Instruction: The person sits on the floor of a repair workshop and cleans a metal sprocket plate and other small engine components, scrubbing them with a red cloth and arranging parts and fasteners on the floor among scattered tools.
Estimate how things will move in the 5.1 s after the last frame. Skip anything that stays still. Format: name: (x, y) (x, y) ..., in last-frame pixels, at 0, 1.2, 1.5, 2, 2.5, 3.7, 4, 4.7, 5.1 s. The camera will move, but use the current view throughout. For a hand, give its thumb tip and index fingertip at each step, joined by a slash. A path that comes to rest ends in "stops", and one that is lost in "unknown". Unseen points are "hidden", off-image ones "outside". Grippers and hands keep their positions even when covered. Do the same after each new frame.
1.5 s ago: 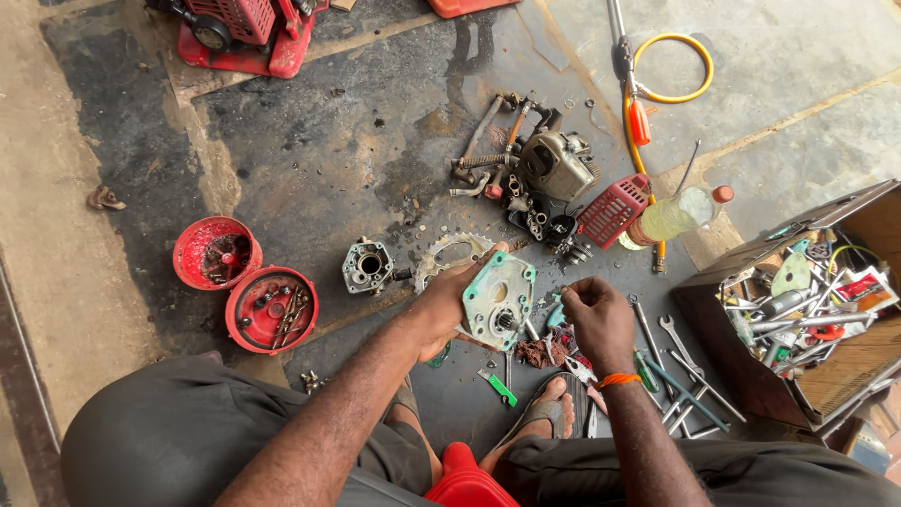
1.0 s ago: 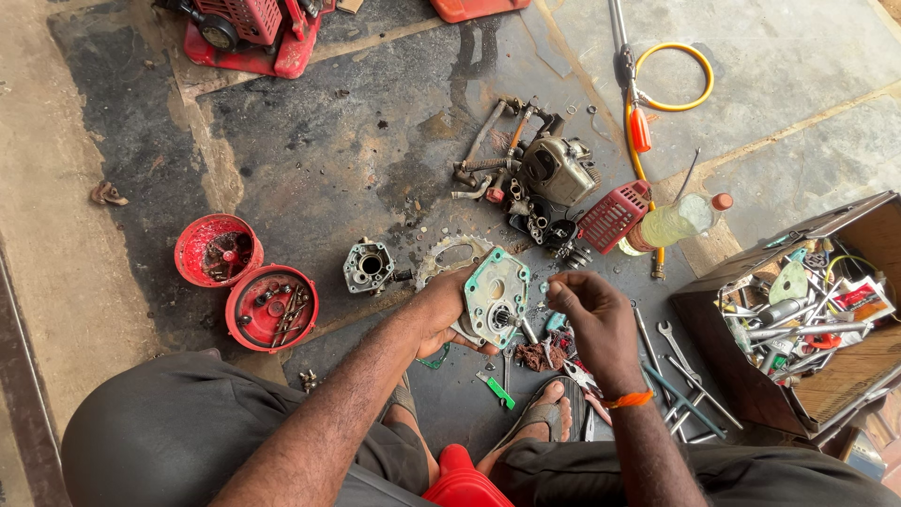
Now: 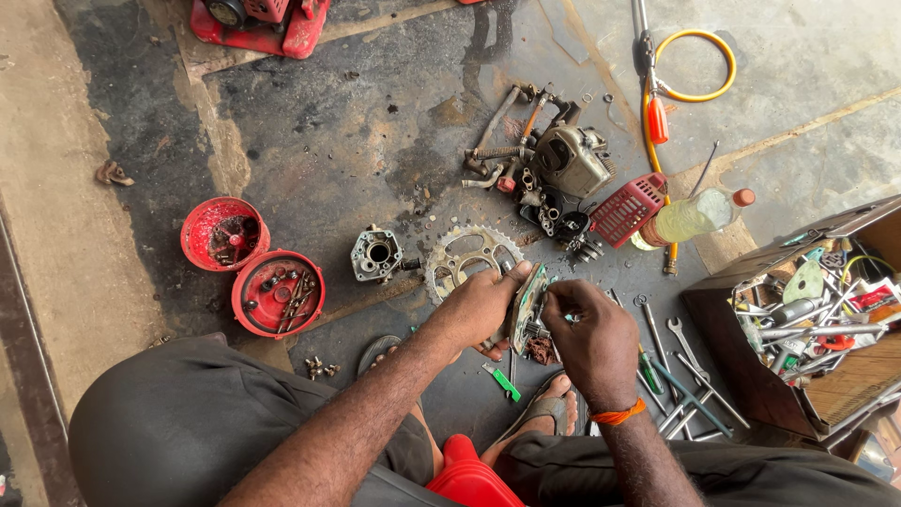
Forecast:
metal engine cover with green gasket: (525, 308) (510, 310) (523, 302) (535, 298) (529, 294) (524, 288) (528, 296) (526, 286) (529, 295)
left hand: (525, 265)/(518, 305) (516, 258)/(518, 311) (529, 261)/(500, 279) (547, 268)/(514, 250) (548, 271)/(515, 241) (535, 264)/(489, 246) (540, 274)/(491, 251) (533, 257)/(488, 244) (537, 265)/(491, 251)
right hand: (547, 299)/(554, 291) (555, 305)/(556, 290) (563, 297)/(543, 294) (575, 296)/(561, 316) (569, 301)/(551, 300) (553, 304)/(537, 304) (550, 308)/(539, 316) stops

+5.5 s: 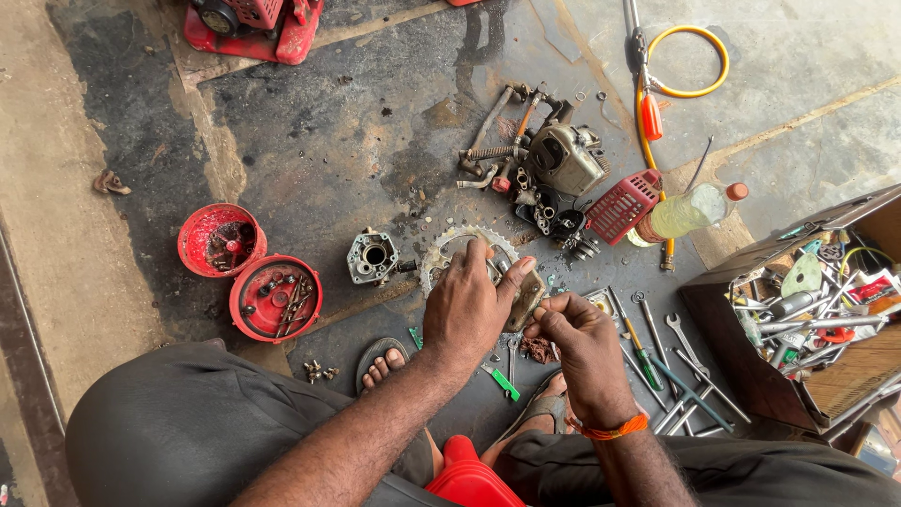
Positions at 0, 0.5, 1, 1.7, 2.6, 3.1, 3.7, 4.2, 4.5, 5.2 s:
metal engine cover with green gasket: (524, 296) (520, 292) (517, 293) (514, 293) (523, 297) (523, 305) (508, 316) (514, 328) (513, 327) (513, 335)
left hand: (530, 265)/(486, 255) (525, 263)/(484, 264) (520, 260)/(482, 265) (517, 261)/(477, 263) (529, 268)/(489, 263) (524, 272)/(489, 280) (516, 269)/(509, 315) (519, 281)/(509, 328) (515, 281)/(507, 330) (514, 288)/(507, 340)
right hand: (542, 311)/(536, 313) (540, 311)/(533, 316) (540, 310)/(531, 313) (529, 315)/(524, 314) (546, 308)/(537, 312) (536, 302)/(537, 309) (529, 306)/(540, 276) (535, 300)/(539, 287) (536, 301)/(539, 286) (536, 306)/(540, 298)

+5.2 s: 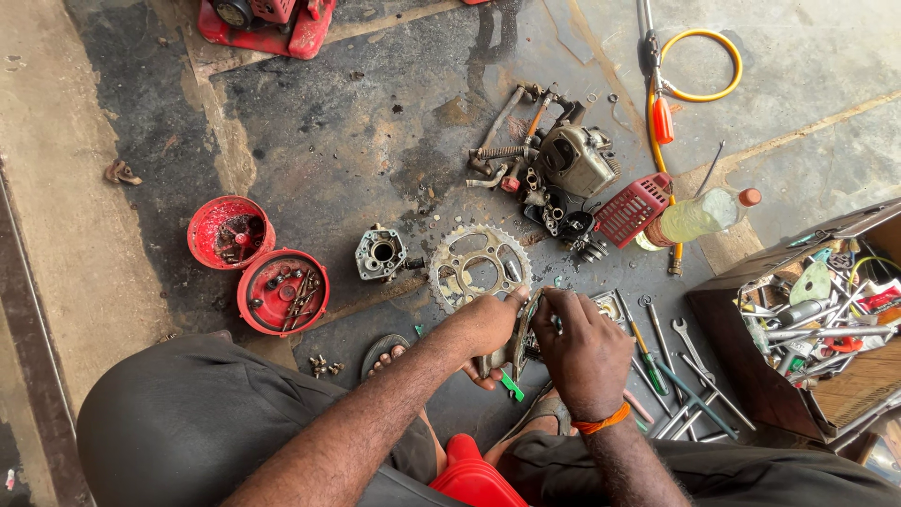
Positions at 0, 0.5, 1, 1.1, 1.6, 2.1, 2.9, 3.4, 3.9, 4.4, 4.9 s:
metal engine cover with green gasket: (520, 335) (515, 330) (493, 312) (492, 310) (481, 266) (469, 243) (498, 260) (485, 285) (485, 282) stops
red and brown cleaning rag: (559, 352) (559, 352) (559, 352) (559, 352) (559, 352) (569, 354) (528, 336) (511, 336) (571, 307) (605, 304) (542, 319)
left hand: (522, 288)/(513, 340) (519, 283)/(518, 346) (495, 262)/(512, 310) (490, 257)/(510, 306) (460, 225)/(482, 254) (439, 208)/(470, 224) (477, 227)/(491, 242) (486, 255)/(443, 253) (551, 281)/(505, 210) (550, 282)/(485, 205) (566, 290)/(501, 177)
right hand: (545, 307)/(549, 299) (597, 286)/(590, 289) (550, 268)/(547, 229) (556, 259)/(557, 225) (565, 284)/(578, 277) (555, 336)/(561, 314) (541, 278)/(517, 271) (514, 288)/(504, 296) (594, 268)/(560, 256) (626, 263)/(608, 231) (550, 281)/(532, 259)

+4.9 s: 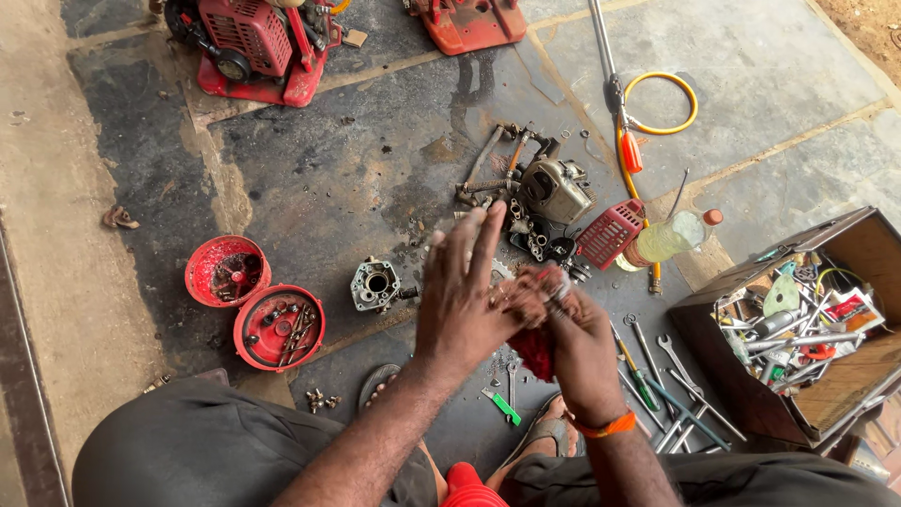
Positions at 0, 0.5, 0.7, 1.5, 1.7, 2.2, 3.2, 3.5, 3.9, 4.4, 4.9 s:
red and brown cleaning rag: (534, 321) (476, 280) (478, 280) (609, 379) stops
green utility knife: (504, 407) (504, 407) (504, 407) (494, 398) (496, 405) (550, 335) hidden hidden hidden hidden hidden
left hand: (554, 307)/(489, 206) (478, 257)/(499, 263) (477, 249)/(494, 270) (474, 305)/(436, 250) (484, 326)/(448, 250) (482, 352)/(475, 262) (491, 352)/(484, 268) stops
right hand: (539, 300)/(520, 281) (471, 343)/(467, 304) (474, 340)/(482, 321) (486, 403)/(492, 367) (489, 397)/(485, 379) (547, 340)/(545, 342) (516, 315)/(519, 316) (516, 316)/(523, 317) (520, 321)/(527, 321) (523, 319)/(529, 320) (519, 325)/(527, 326)

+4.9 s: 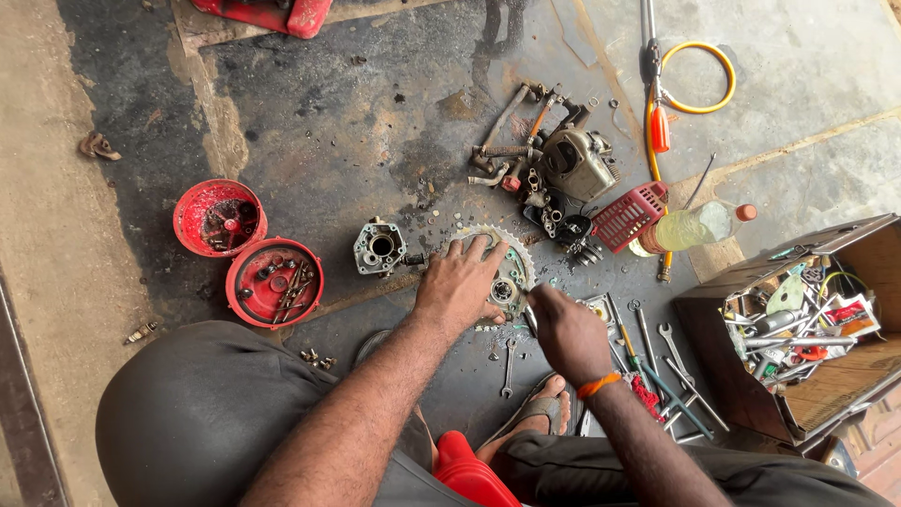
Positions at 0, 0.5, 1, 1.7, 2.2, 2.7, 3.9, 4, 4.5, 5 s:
left hand: (499, 328)/(501, 242) (501, 325)/(495, 239) (510, 327)/(499, 240) (504, 328)/(502, 244) (508, 324)/(496, 243) (512, 323)/(494, 236) (508, 324)/(479, 249) (511, 325)/(477, 248) (495, 340)/(473, 247) (509, 340)/(491, 248)
right hand: (527, 305)/(535, 306) (523, 305)/(531, 307) (525, 298)/(532, 299) (530, 298)/(533, 298) (528, 299)/(535, 302) (552, 287)/(558, 291) (526, 302)/(534, 306) stops

